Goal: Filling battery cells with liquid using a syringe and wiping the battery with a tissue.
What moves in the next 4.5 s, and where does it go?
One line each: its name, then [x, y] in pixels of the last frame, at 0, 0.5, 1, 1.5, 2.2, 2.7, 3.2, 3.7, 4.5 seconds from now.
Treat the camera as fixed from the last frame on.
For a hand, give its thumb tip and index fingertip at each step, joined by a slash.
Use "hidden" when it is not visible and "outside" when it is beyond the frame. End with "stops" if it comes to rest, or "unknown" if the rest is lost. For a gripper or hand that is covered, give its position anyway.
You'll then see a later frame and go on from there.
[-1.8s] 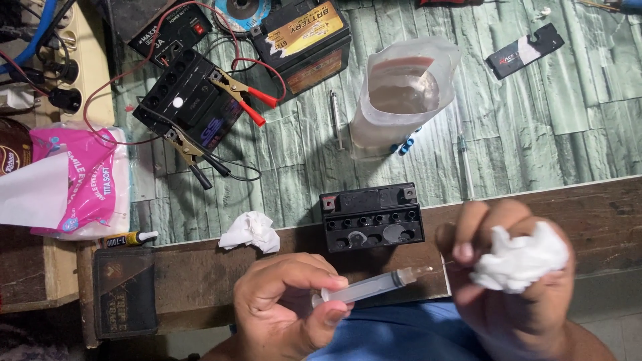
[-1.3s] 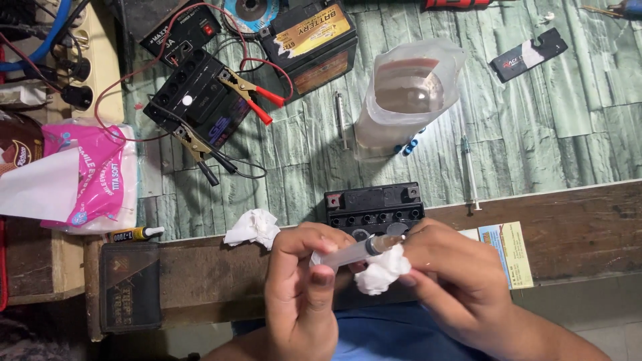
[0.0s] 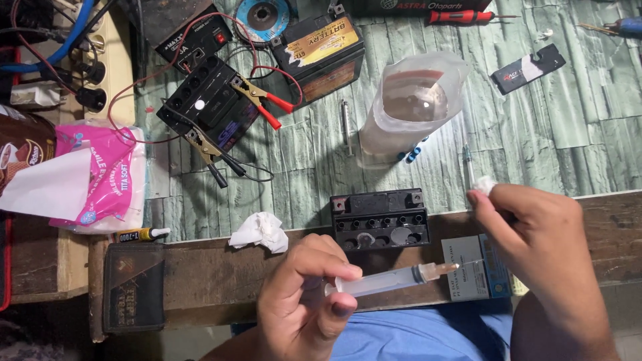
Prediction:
large clear syringe: [386, 281] [391, 287] [411, 310] [412, 318] [414, 318] [493, 247] [594, 155] [490, 83] [446, 32]
crumpled white tissue: [483, 187] [425, 185] stops
left hand: [347, 299]/[353, 276] [359, 301]/[358, 281] [375, 323]/[366, 303] [382, 328]/[365, 312] [387, 329]/[370, 315] [406, 335]/[380, 270] [328, 260]/[322, 227] [386, 161]/[387, 127] [438, 69]/[442, 10]
right hand: [473, 196]/[512, 234] [445, 267]/[463, 276] [435, 322]/[419, 303] [443, 328]/[421, 311] [436, 328]/[421, 306] [494, 260]/[476, 242] [615, 182]/[612, 171] [502, 79]/[487, 58] [445, 36]/[454, 4]

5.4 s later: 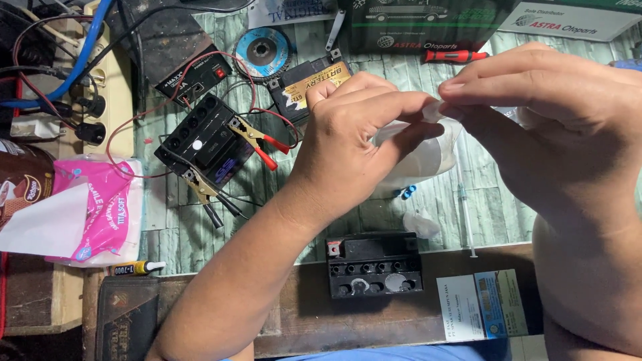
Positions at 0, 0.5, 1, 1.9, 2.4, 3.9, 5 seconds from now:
large clear syringe: [432, 112] [436, 115] [431, 115] [425, 116] [443, 135] [494, 200] [494, 200]
thin syringe with blue needle hub: [466, 221] [466, 221] [466, 221] [466, 221] [466, 221] [466, 221] [493, 265]
left hand: [437, 130]/[431, 118] [432, 133]/[436, 117] [437, 128]/[437, 117] [421, 126]/[434, 111] [450, 145]/[445, 124] [367, 307]/[357, 223] [399, 286]/[399, 265]
right hand: [435, 99]/[453, 96] [450, 94]/[463, 94] [434, 113]/[442, 103] [433, 121]/[434, 102] [457, 153]/[469, 111] [479, 243]/[472, 232] [499, 269]/[555, 244]

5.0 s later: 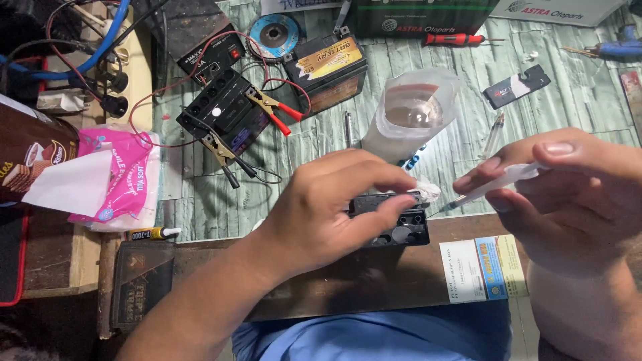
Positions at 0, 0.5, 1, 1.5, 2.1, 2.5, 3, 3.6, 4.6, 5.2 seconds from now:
crumpled white tissue: [426, 191] [420, 184] [399, 170] stops
thin syringe with blue needle hub: [492, 186] [470, 200] [538, 206] [450, 181] [463, 178] stops
thin syringe with dark tip: [349, 130] [349, 130] [349, 130] [350, 130] [344, 139] [439, 141] [448, 58] [430, 58] [444, 58] [454, 41]
left hand: [408, 202]/[408, 183] [404, 170]/[415, 159] [347, 136]/[354, 143] [333, 174]/[350, 155] [342, 161]/[353, 149] [414, 148]/[441, 129] [442, 85]/[452, 58] [432, 74]/[430, 65] [436, 76]/[432, 74] [450, 68]/[442, 56]
right hand: [497, 195]/[545, 154] [466, 203]/[498, 184] [532, 221]/[576, 203] [474, 191]/[452, 178] [471, 186]/[454, 170] [459, 187]/[466, 132] [443, 63]/[455, 53] [423, 57]/[439, 58] [497, 5]/[512, 1] [441, 65]/outside

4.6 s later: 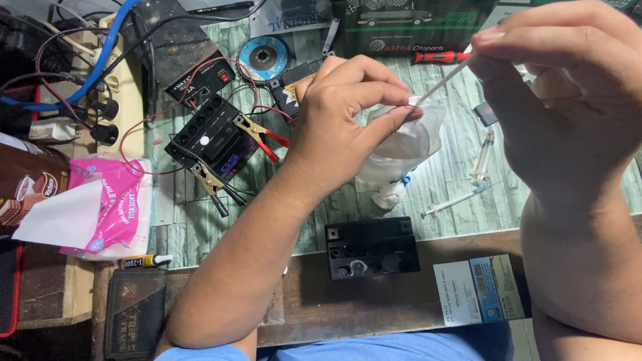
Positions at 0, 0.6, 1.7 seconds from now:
left hand: [417, 111]/[412, 109] [426, 110]/[420, 97] [422, 103]/[421, 88]
right hand: [471, 48]/[485, 45] [418, 107]/[483, 13] [418, 91]/[435, 74]

